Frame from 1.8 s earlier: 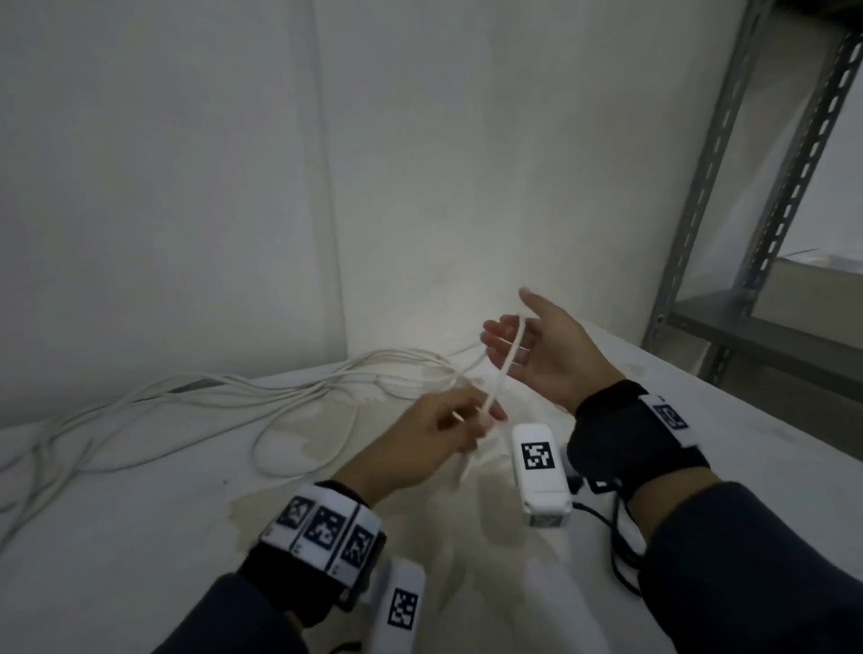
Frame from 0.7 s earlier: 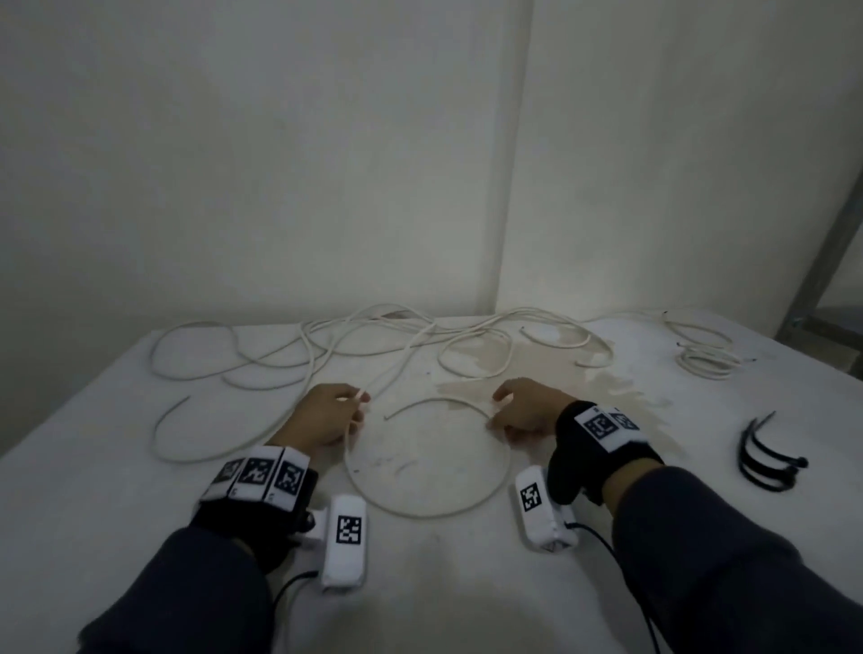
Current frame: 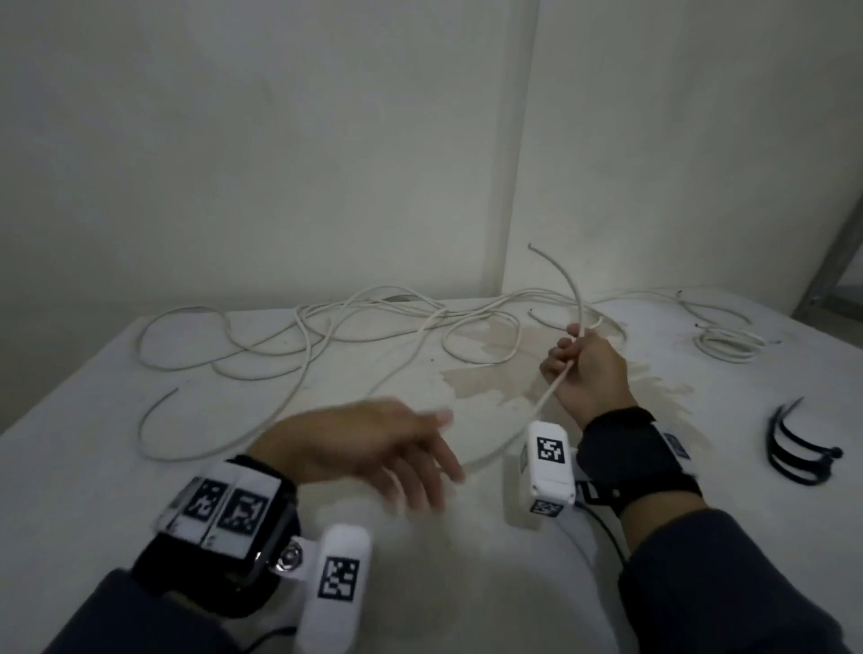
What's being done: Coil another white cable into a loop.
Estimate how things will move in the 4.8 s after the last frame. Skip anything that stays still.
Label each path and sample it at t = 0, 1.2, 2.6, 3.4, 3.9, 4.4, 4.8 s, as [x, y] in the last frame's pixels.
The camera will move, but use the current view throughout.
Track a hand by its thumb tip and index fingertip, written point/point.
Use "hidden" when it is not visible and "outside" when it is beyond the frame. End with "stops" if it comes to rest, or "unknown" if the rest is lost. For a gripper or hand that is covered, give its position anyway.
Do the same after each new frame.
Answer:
white cable: [519, 432] [420, 460] [407, 421] [411, 397] [413, 379] [408, 397] [416, 414]
left hand: [453, 408]/[454, 472] [372, 363]/[388, 351] [416, 383]/[424, 375] [394, 361]/[418, 370] [419, 378]/[439, 375] [383, 354]/[404, 358] [415, 373]/[433, 389]
right hand: [563, 359]/[566, 334] [471, 379]/[477, 379] [407, 400]/[414, 377] [421, 409]/[422, 402] [457, 334]/[443, 349] [436, 349]/[431, 372] [429, 367]/[450, 377]

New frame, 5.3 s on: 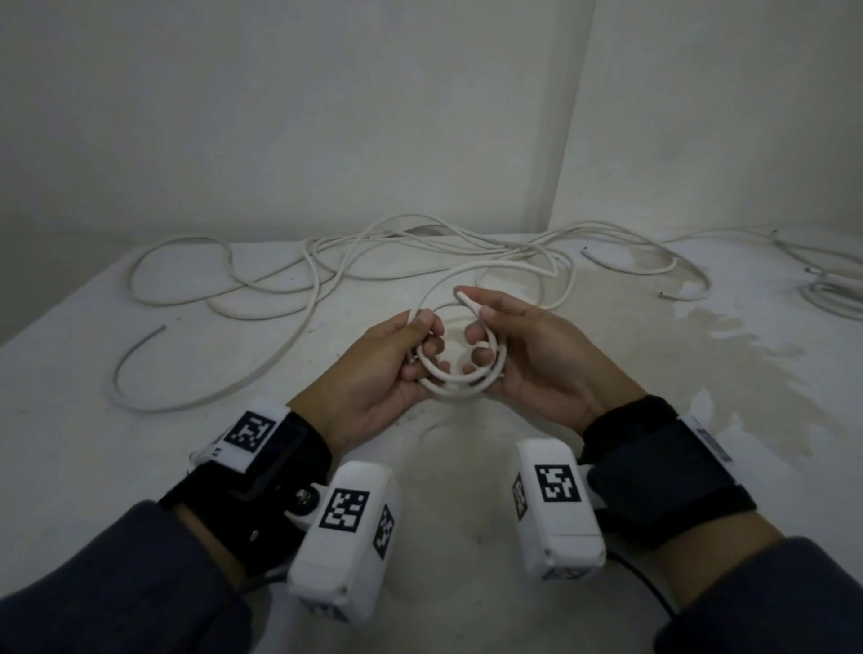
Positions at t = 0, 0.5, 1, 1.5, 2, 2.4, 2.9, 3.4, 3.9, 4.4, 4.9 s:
white cable: [453, 375] [448, 358] [447, 368] [453, 408] [441, 412] [459, 349] [438, 316] [452, 294] [467, 310] [461, 329] [449, 351]
left hand: [432, 312]/[446, 331] [422, 308]/[452, 332] [433, 305]/[465, 336] [448, 314]/[458, 337] [457, 321]/[425, 349] [465, 297]/[440, 347] [411, 237]/[404, 288] [475, 318]/[495, 357] [437, 303]/[437, 272] [436, 271]/[453, 302] [431, 286]/[444, 318]
right hand: [480, 314]/[456, 297] [481, 306]/[491, 313] [472, 308]/[480, 319] [452, 317]/[478, 309] [439, 315]/[435, 307] [478, 292]/[480, 294] [472, 279]/[439, 310] [509, 241]/[495, 272] [519, 270]/[495, 287] [488, 290]/[470, 266] [468, 310]/[455, 276]

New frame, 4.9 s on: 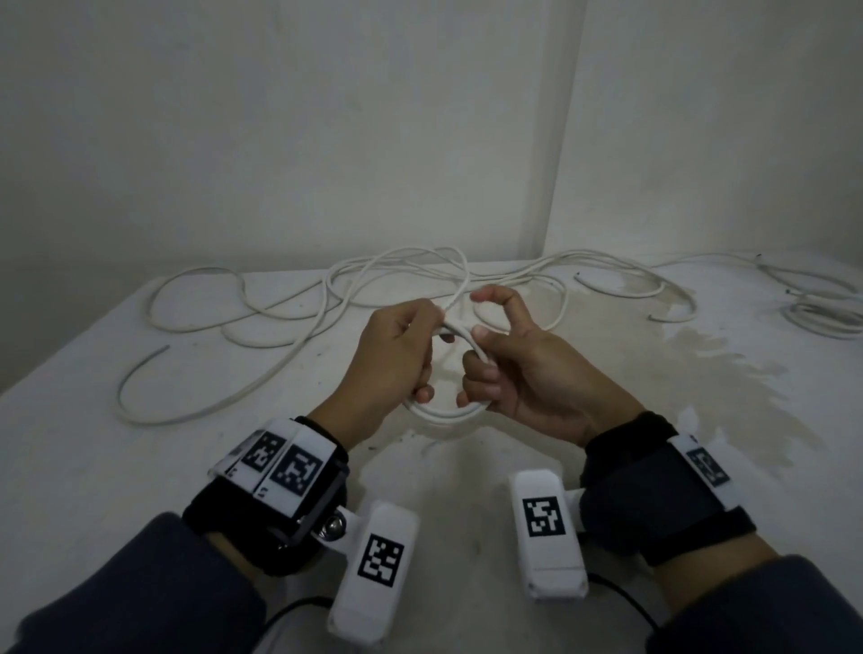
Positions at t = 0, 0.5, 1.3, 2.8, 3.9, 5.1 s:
white cable: [449, 371] [450, 373] [431, 350] [454, 320] [451, 373] [463, 401]
left hand: [432, 312]/[445, 340] [452, 304]/[443, 339] [395, 288]/[412, 318] [497, 454]/[486, 450] [396, 301]/[411, 304] [457, 339]/[479, 357]
right hand: [467, 333]/[454, 302] [480, 316]/[484, 330] [456, 342]/[421, 330] [502, 266]/[506, 309] [474, 316]/[486, 350] [462, 342]/[450, 324]

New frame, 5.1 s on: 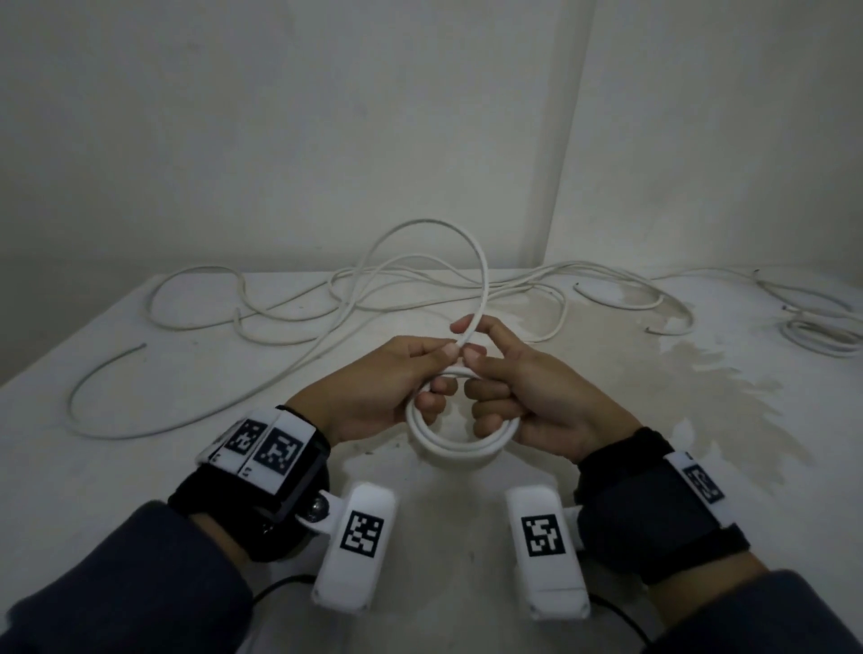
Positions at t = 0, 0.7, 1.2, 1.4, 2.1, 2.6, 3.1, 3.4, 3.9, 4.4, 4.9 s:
white cable: [461, 409] [457, 398] [565, 339] [550, 339] [538, 338] [466, 386] [465, 418] [466, 427] [437, 416] [430, 366] [441, 343]
left hand: [457, 347]/[478, 365] [441, 326]/[462, 342] [459, 391]/[498, 382] [407, 319]/[417, 349] [394, 311]/[405, 295] [395, 290]/[405, 278] [461, 332]/[490, 320] [472, 349]/[498, 371] [478, 331]/[485, 384] [441, 288]/[404, 318] [409, 273]/[423, 310]
right hand: [462, 349]/[450, 332] [470, 343]/[454, 337] [610, 328]/[617, 323] [591, 329]/[602, 334] [578, 314]/[590, 327] [486, 333]/[492, 336] [466, 354]/[469, 355] [456, 364]/[479, 352] [464, 344]/[462, 346] [486, 314]/[481, 317] [454, 323]/[440, 324]

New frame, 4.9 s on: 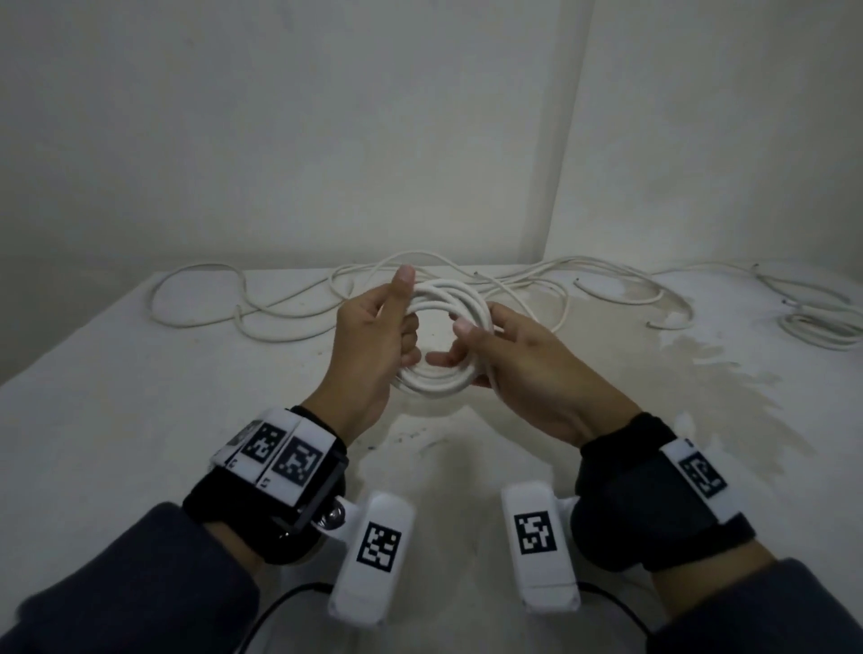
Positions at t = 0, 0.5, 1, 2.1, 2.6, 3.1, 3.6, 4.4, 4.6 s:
white cable: [442, 337] [467, 385] [434, 375] [422, 316] [444, 334] [454, 339] [504, 273] [470, 326] [474, 331]
left hand: [411, 267]/[424, 304] [438, 347]/[471, 345] [447, 293]/[434, 343] [403, 250]/[418, 283] [404, 265]/[433, 303] [425, 274]/[428, 325] [509, 376]/[520, 462] [418, 292]/[441, 274] [433, 292]/[463, 265]
right hand: [455, 317]/[442, 319] [466, 331]/[454, 347] [479, 333]/[477, 325] [463, 316]/[432, 313] [475, 327]/[449, 332] [479, 293]/[478, 330] [574, 236]/[558, 277] [518, 286]/[511, 320] [512, 285]/[512, 323]

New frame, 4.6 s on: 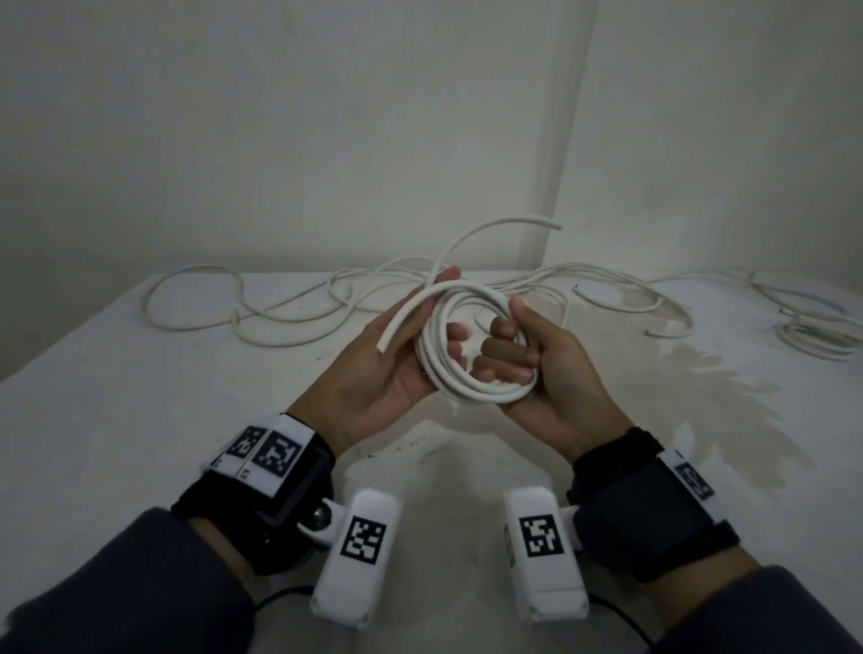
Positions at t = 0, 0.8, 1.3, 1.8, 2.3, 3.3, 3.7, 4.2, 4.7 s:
white cable: [475, 340] [457, 359] [459, 361] [448, 387] [424, 367] [433, 353] [462, 348] [479, 339] [481, 335]
left hand: [435, 300]/[464, 273] [441, 308]/[480, 289] [483, 335]/[477, 311] [451, 317]/[460, 342] [419, 300]/[422, 319] [408, 285]/[428, 296] [416, 281]/[434, 269] [433, 312]/[465, 289] [444, 337]/[449, 272]
right hand: [513, 294]/[514, 332] [476, 312]/[452, 293] [474, 315]/[463, 314] [512, 299]/[487, 301] [506, 320]/[504, 315] [469, 357]/[478, 326] [490, 324]/[512, 326] [510, 318]/[529, 323] [511, 318]/[531, 325]

